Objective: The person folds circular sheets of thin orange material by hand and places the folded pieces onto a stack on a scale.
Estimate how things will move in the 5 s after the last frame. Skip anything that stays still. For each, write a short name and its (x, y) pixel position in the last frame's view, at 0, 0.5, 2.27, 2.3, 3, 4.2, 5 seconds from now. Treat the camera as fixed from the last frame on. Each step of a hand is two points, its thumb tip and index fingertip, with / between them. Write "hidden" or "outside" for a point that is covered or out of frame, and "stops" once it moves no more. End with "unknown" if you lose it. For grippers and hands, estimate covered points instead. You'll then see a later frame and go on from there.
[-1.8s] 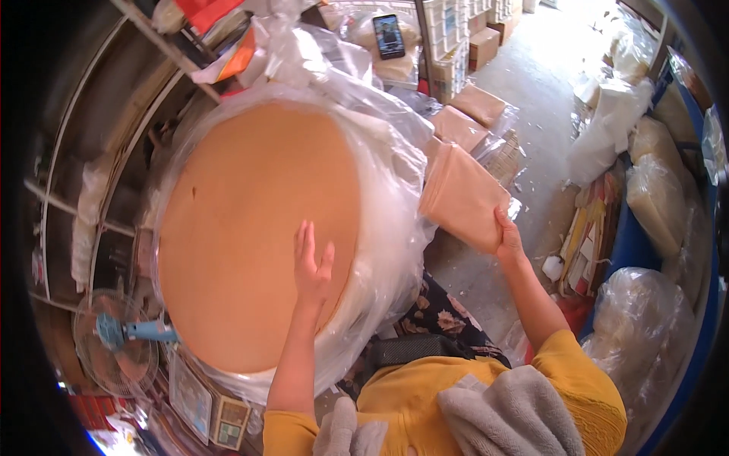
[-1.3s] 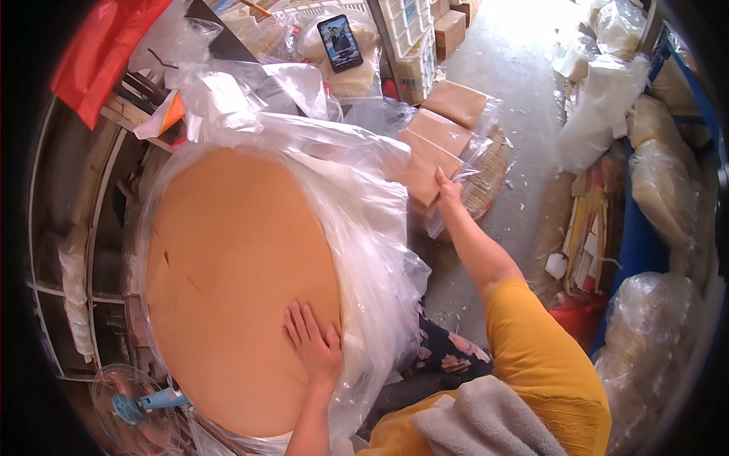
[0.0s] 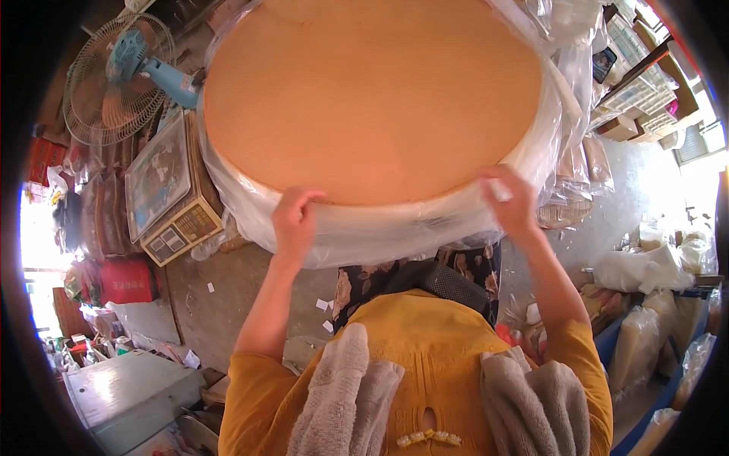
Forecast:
thin round orange sheet: (370, 97) (370, 97) outside outside (367, 78) (368, 89) (371, 87)
left hand: (305, 203)/(318, 192) (343, 240)/(357, 236) (338, 182)/(323, 156) (337, 183)/(322, 157) (322, 158)/(311, 137) (251, 87)/(249, 73) (199, 85)/(186, 76)
right hand: (484, 185)/(481, 170) (384, 199)/(385, 195) outside outside (471, 157)/(450, 124) (453, 180)/(430, 157) (444, 186)/(424, 158)

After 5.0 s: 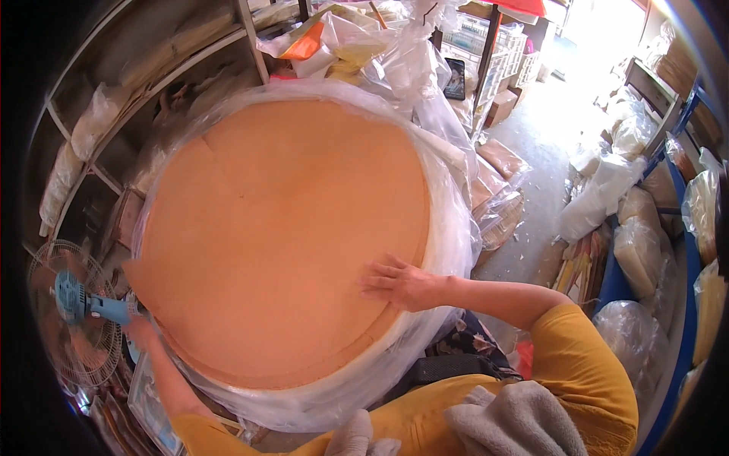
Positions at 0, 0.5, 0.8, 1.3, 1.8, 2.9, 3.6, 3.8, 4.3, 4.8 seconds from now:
thin round orange sheet: (285, 234) (277, 246) (267, 238) (269, 238) (273, 221) (285, 250) (277, 261) (277, 259) (287, 254) (303, 229)
left hand: (146, 307)/(130, 301) (189, 313)/(183, 303) (229, 368)/(229, 353) (252, 299)/(232, 282) (286, 292)/(260, 275) (195, 269)/(189, 248) (208, 279)/(205, 261) (256, 257)/(241, 234) (232, 272)/(214, 255) (257, 273)/(255, 253)
right hand: (394, 302)/(363, 293) (385, 299)/(361, 290) (381, 276)/(376, 274) (363, 229)/(377, 226) (343, 244)/(332, 231) (390, 156)/(386, 142) (399, 175)/(369, 176) (399, 179)/(372, 177) (348, 189)/(333, 175) (389, 205)/(393, 201)

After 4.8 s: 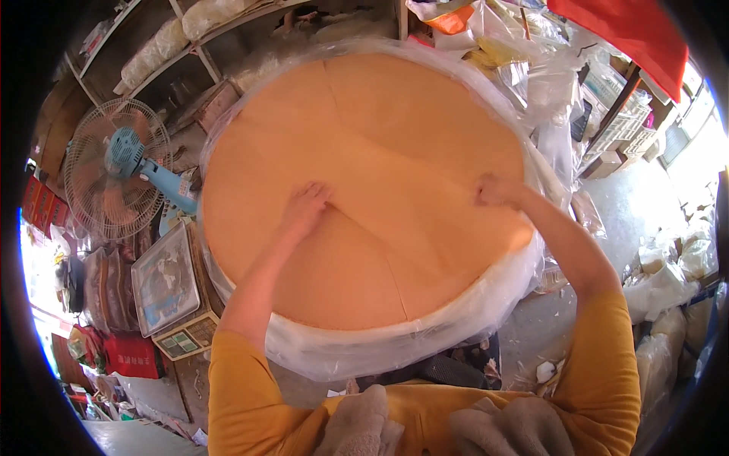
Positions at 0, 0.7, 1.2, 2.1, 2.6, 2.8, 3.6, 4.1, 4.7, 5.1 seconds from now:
thin round orange sheet: (387, 188) (386, 232) (393, 206) (396, 212) (394, 218) (388, 208) (391, 196) (395, 225) stops
left hand: (324, 208)/(331, 189) (349, 293)/(364, 269) (359, 265)/(349, 260) (382, 282)/(368, 249) (404, 286)/(389, 252) (402, 286)/(386, 254) (350, 160)/(347, 156) (342, 180)/(346, 170) (382, 257)/(374, 227) (379, 256)/(373, 233)
right hand: (475, 204)/(480, 202) (443, 274)/(425, 246) (439, 249)/(443, 243) (430, 237)/(432, 241) (437, 281)/(444, 253) (414, 243)/(412, 215) (428, 155)/(429, 155) (428, 158)/(424, 155) (431, 233)/(436, 210) (424, 230)/(426, 210)

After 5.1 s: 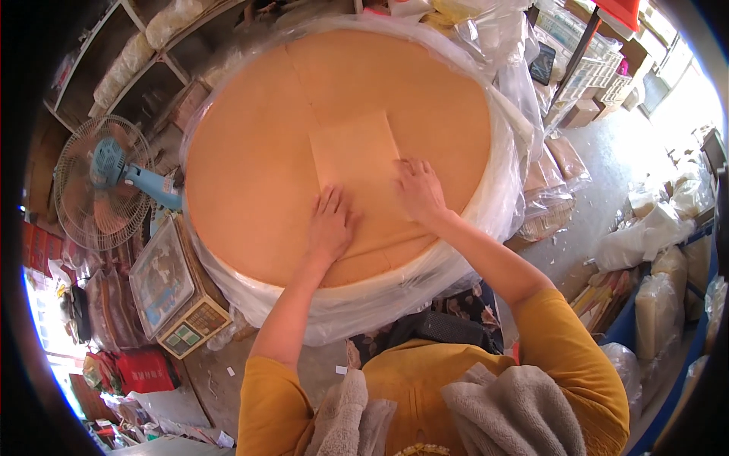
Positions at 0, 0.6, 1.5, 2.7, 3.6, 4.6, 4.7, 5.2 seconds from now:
thin round orange sheet: (367, 182) (366, 176) (367, 178) (332, 219) (166, 278) stops
thin round orange sheet: (290, 148) (290, 148) (290, 148) (290, 148) (290, 148) (258, 129) (215, 115) (312, 144)
left hand: (356, 214)/(347, 192) (342, 245)/(346, 212) (332, 213)/(324, 203) (324, 257)/(306, 238) (178, 281)/(156, 275) (322, 247)/(302, 221) (322, 249)/(301, 223) (278, 230)/(248, 209)
right hand: (395, 182)/(395, 162) (401, 189)/(387, 172) (412, 186)/(420, 185) (363, 223)/(369, 213) (355, 271)/(350, 264) (266, 129)/(265, 120) (238, 87)/(237, 80) (491, 135)/(461, 124)

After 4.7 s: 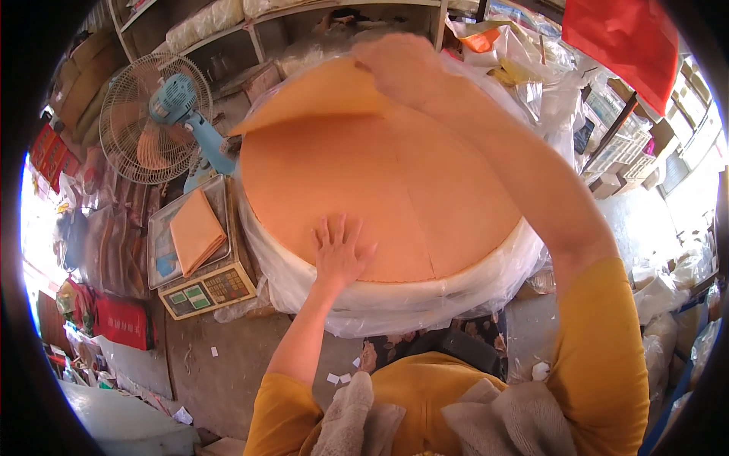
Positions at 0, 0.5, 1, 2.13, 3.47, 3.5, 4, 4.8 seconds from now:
thin round orange sheet: (359, 91) (398, 152) (401, 148) (397, 164) (404, 152) (403, 153) (407, 154) (388, 189)
left hand: (372, 248)/(358, 220) (331, 222)/(307, 193) (325, 221)/(327, 211) (317, 216)/(323, 211) (367, 204)/(356, 181) (368, 204)/(357, 181) (292, 206)/(282, 188) (302, 155)/(305, 135)
right hand: (376, 79)/(373, 72) (541, 184)/(521, 170) (522, 312)/(494, 291) (460, 246)/(452, 223) (437, 206)/(435, 189) (425, 211)/(422, 193) (484, 218)/(482, 198) (496, 167)/(499, 155)

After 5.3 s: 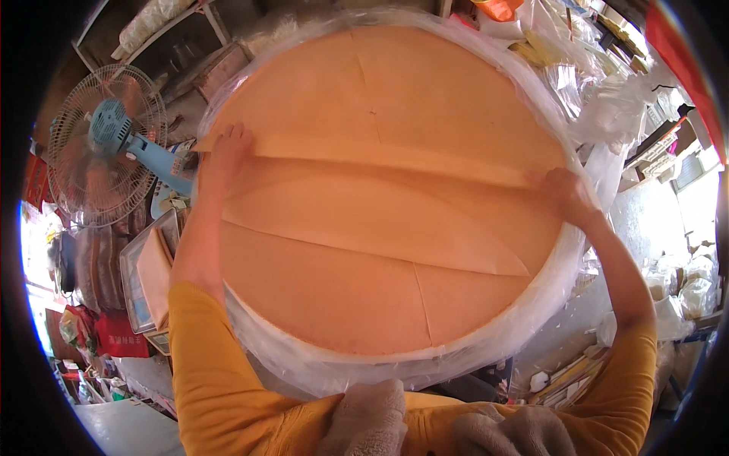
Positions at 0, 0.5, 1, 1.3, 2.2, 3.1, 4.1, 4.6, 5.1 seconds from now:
thin round orange sheet: (374, 205) (374, 207) (390, 212) (397, 209) (421, 240) (426, 207) (418, 208) (420, 208) (422, 201)
left hand: (240, 146)/(244, 139) (319, 169)/(318, 140) (353, 191)/(344, 155) (353, 199)/(341, 162) (359, 297)/(377, 270) (381, 272)/(369, 252) (374, 290)/(361, 263) (416, 288)/(410, 250) (412, 262)/(411, 233)
right hand: (547, 193)/(533, 174) (537, 213)/(515, 196) (429, 206)/(423, 179) (520, 196)/(518, 178) (464, 298)/(459, 265) (459, 242)/(470, 235) (457, 230)/(458, 223) (448, 227)/(456, 202) (451, 213)/(458, 193)

